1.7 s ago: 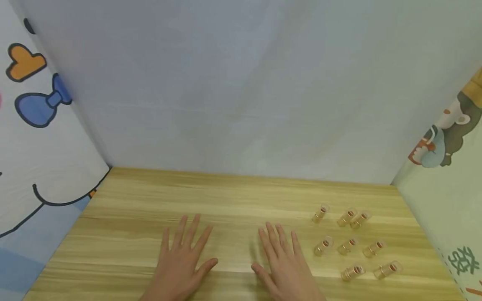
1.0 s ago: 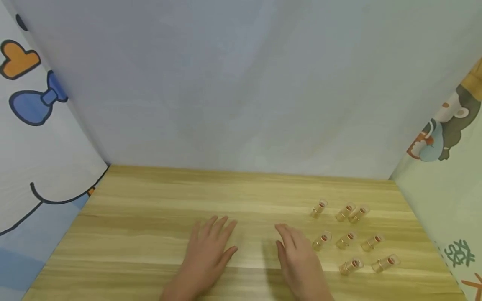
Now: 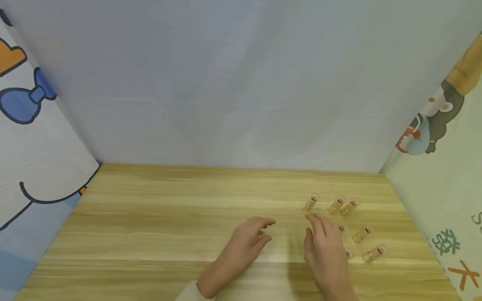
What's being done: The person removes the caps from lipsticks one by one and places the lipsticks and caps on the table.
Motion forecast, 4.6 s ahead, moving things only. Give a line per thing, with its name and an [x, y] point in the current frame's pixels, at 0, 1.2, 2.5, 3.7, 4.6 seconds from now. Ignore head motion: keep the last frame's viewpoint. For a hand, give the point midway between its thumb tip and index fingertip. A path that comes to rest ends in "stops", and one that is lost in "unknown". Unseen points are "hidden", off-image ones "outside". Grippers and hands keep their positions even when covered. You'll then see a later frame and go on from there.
gold lipstick tube: [312, 235] [312, 235] [309, 231] [282, 232] [270, 235]
clear lipstick cap: [316, 230] [316, 230] [314, 228] [292, 231] [282, 235]
left hand: [268, 225] [299, 227] [304, 229] [277, 228] [266, 231]
right hand: [301, 219] [311, 222] [308, 223] [284, 228] [274, 231]

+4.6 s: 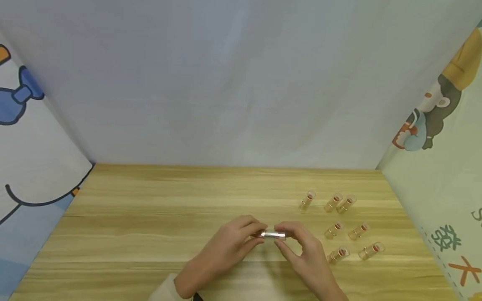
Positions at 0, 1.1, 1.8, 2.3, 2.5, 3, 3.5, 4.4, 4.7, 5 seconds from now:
gold lipstick tube: [265, 235] [257, 239] [256, 242] [257, 239] [253, 233] [247, 233] [239, 240] stops
clear lipstick cap: [277, 235] [270, 239] [269, 242] [270, 240] [285, 236] [279, 230] [275, 218] [254, 216] stops
left hand: [261, 231] [256, 236] [254, 237] [255, 235] [250, 231] [244, 231] [236, 236] stops
right hand: [270, 231] [266, 236] [265, 238] [266, 236] [273, 233] [275, 226] [262, 215] [246, 213] stops

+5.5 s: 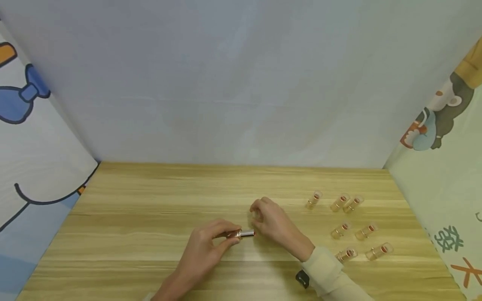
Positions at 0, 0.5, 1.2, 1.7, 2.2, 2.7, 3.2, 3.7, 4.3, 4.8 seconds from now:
gold lipstick tube: [240, 234] [234, 225] [228, 213] [230, 210] [230, 206] [227, 202] stops
left hand: [238, 231] [232, 223] [230, 212] [231, 207] [231, 204] [229, 200] [229, 202] [227, 203] stops
right hand: [248, 212] [248, 211] [269, 207] [290, 193] [299, 187] [304, 186] [302, 188] [301, 189] stops

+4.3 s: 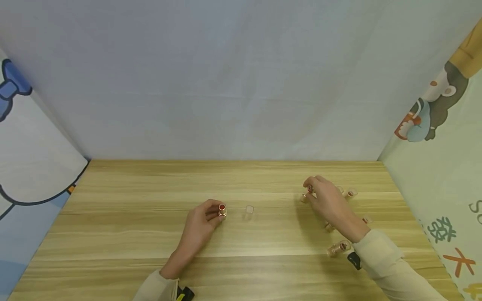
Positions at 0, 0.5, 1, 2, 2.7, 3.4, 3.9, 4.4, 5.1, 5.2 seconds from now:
gold lipstick tube: [307, 194] [306, 196] [294, 204] [273, 218] [259, 227] [256, 228] [255, 227] [253, 226] [244, 227] [242, 227]
clear lipstick cap: [310, 189] [310, 192] [301, 200] [284, 215] [270, 225] [272, 226] [274, 226] [279, 225] [279, 214] [279, 211]
left hand: [223, 209] [220, 208] [218, 211] [245, 222] [255, 227] [253, 227] [253, 226] [250, 225] [241, 226] [240, 226]
right hand: [299, 188] [297, 191] [287, 199] [275, 211] [261, 221] [261, 224] [262, 224] [266, 222] [266, 212] [265, 210]

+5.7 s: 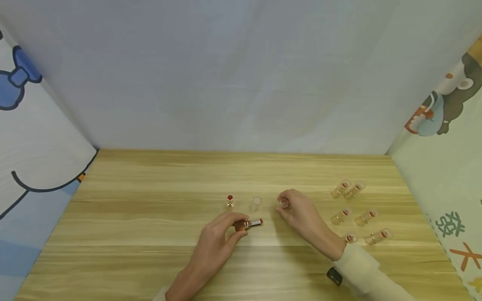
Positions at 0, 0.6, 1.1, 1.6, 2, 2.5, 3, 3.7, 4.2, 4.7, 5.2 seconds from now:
gold lipstick tube: [249, 224] [247, 222] [243, 220] [232, 212] [222, 203] [214, 196] [208, 191] [207, 182] [206, 179] stops
gold lipstick tube: [340, 217] [340, 217] [340, 217] [340, 217] [340, 217] [340, 217] [340, 217] [331, 208] [327, 204] [325, 202] [320, 197]
clear lipstick cap: [345, 213] [345, 213] [345, 213] [345, 213] [345, 213] hidden hidden [339, 206] [335, 203] [333, 200] [330, 196]
left hand: [245, 222] [244, 221] [239, 218] [229, 211] [222, 202] [213, 196] [209, 191] [208, 185] stops
right hand: [273, 202] [274, 202] [273, 202] [277, 201] [290, 205] [318, 204] [334, 202] [327, 201] [324, 198] [322, 197] [319, 193]

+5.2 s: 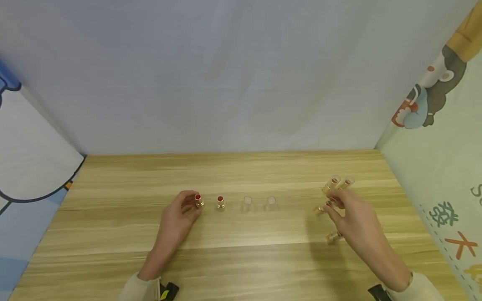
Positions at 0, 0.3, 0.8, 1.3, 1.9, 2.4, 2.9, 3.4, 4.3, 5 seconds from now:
gold lipstick tube: [199, 201] [202, 210] stops
gold lipstick tube: [322, 208] [321, 211] [312, 215] [306, 224] [294, 232] [286, 242] [285, 243] [279, 243] [276, 244] [274, 244]
clear lipstick cap: [330, 203] [328, 205] [321, 210] [315, 218] [302, 228] [296, 236] [294, 237] [292, 239] stops
left hand: [200, 199] [196, 202] [196, 198] [225, 211] [271, 231] [281, 238] [279, 243] [275, 242] [271, 241] [270, 242]
right hand: [318, 200] [315, 203] [308, 207] [300, 216] [289, 224] [283, 234] [284, 235] [282, 234] [282, 236] [281, 238]

